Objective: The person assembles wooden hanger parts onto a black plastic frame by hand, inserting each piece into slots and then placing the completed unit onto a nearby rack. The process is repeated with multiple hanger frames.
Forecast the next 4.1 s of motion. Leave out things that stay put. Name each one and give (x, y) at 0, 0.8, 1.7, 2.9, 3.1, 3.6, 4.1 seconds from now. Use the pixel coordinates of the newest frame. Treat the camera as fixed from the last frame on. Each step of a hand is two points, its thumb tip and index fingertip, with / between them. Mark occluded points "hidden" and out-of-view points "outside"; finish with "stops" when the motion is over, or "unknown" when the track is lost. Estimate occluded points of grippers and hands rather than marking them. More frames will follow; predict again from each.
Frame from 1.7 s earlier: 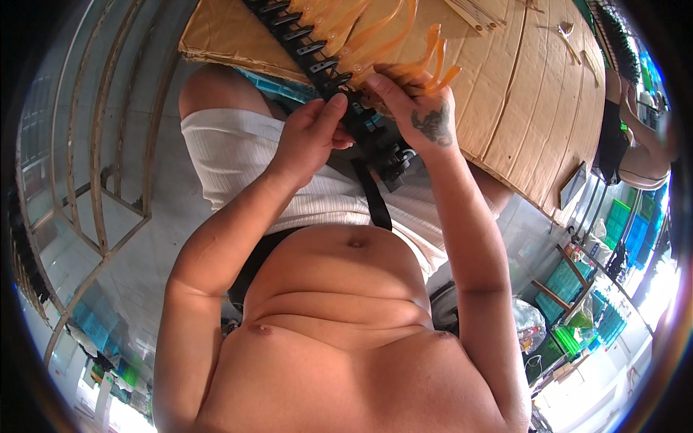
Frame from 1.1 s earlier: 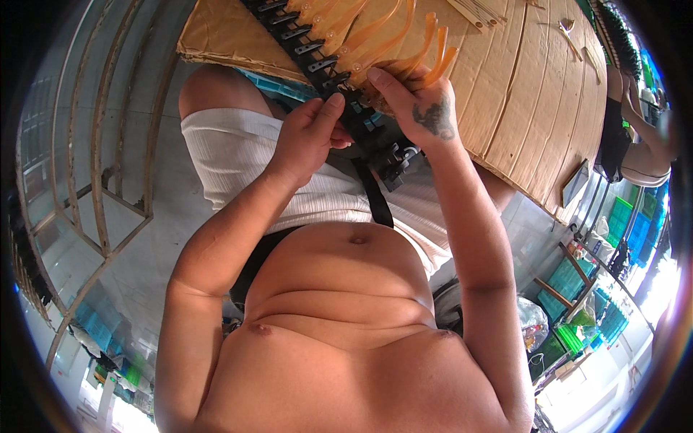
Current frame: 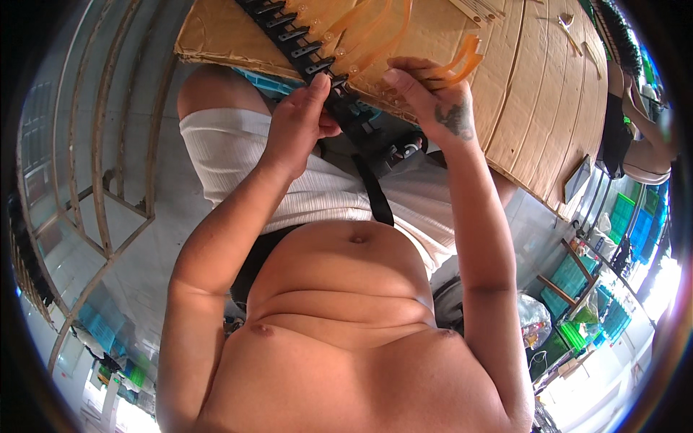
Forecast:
black plastic clip frame: (300, 52) (299, 53) (295, 52) (294, 51) (293, 52) (268, 17) (264, 15)
bunch of curved amber pieces: (435, 74) (407, 70) (410, 72) (403, 78) (404, 78) (385, 55) (387, 54)
left hand: (329, 82)/(342, 102) (337, 98)/(350, 116) (336, 96)/(351, 116) (343, 104)/(354, 135) (343, 103)/(354, 134) (322, 83)/(341, 109) (321, 95)/(338, 124)
right hand: (390, 75)/(391, 68) (371, 84)/(373, 74) (389, 61)/(390, 58) (396, 73)/(394, 73) (394, 76)/(393, 73) (458, 24)/(463, 15) (470, 11)/(475, 0)

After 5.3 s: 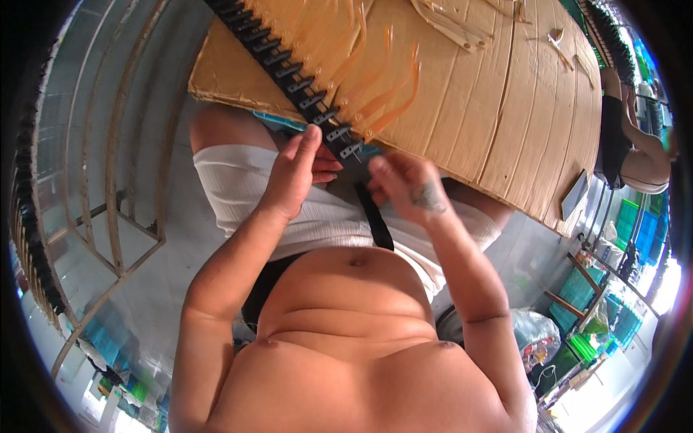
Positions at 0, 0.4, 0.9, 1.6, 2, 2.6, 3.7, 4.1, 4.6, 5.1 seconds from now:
black plastic clip frame: (275, 65) (303, 80) (426, 154) (425, 137) (405, 129) (167, 13) hidden hidden hidden hidden
bunch of curved amber pieces: (396, 108) (458, 147) (525, 178) (529, 165) (525, 164) (507, 98) hidden hidden hidden hidden
left hand: (313, 128)/(332, 142) (295, 124)/(291, 117) (324, 110)/(349, 83) (341, 114)/(367, 74) (338, 116)/(365, 77) unknown
right hand: (373, 161)/(370, 167) (430, 195)/(419, 204) (517, 219)/(506, 220) (500, 205)/(518, 189) (534, 208)/(515, 215) (457, 170)/(440, 161) (85, 17)/(88, 13) unknown

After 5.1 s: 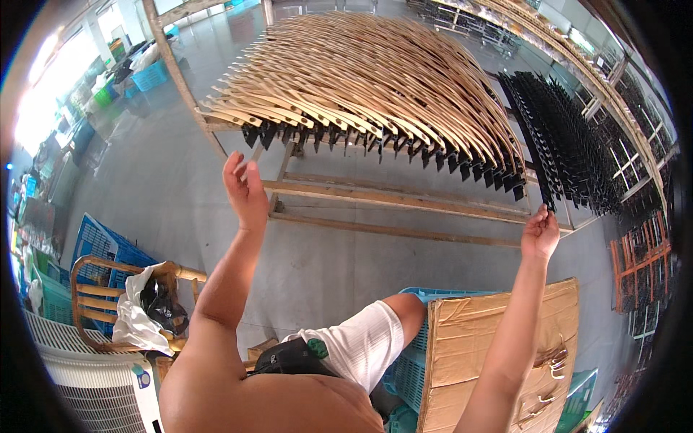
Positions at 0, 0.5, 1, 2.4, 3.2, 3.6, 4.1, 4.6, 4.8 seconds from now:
black plastic clip frame: (526, 135) (543, 145) (518, 369) (442, 429) stops
bunch of curved amber pieces: hidden hidden hidden (496, 398) (467, 380) (479, 402) (497, 397) (493, 395) (488, 400)
left hand: (256, 167)/(246, 156) (262, 170)/(246, 156) (490, 334)/(493, 333) (431, 354)/(411, 359) (485, 376)/(482, 372) (506, 400)/(499, 400) (497, 420)/(526, 399) (499, 406)/(506, 401) (493, 408)/(498, 404)
right hand: (552, 212)/(548, 207) (562, 239)/(558, 235) outside (488, 409)/(502, 407) (455, 397)/(471, 396) (477, 419)/(471, 397) (480, 391)/(486, 389) (476, 387)/(489, 381) (474, 396)/(484, 388)

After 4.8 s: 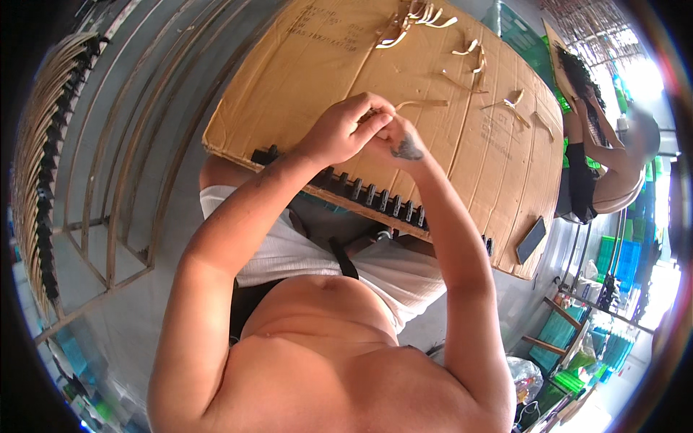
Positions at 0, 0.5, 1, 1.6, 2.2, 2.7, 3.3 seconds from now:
black plastic clip frame: (371, 199) (371, 199) (371, 195) (361, 197) (357, 198) stops
bunch of curved amber pieces: (379, 119) (371, 108) (371, 142) (301, 113) (329, 128) (306, 96) (280, 115)
left hand: (388, 118)/(389, 109) (368, 117)/(366, 77) (270, 161)/(278, 172) (259, 160)/(272, 175) stops
right hand: (362, 134)/(363, 116) (362, 136)/(367, 128) (351, 150)/(353, 145) (292, 135)/(308, 128) (315, 123)/(316, 113) (282, 117)/(292, 112) (263, 132)/(276, 129)

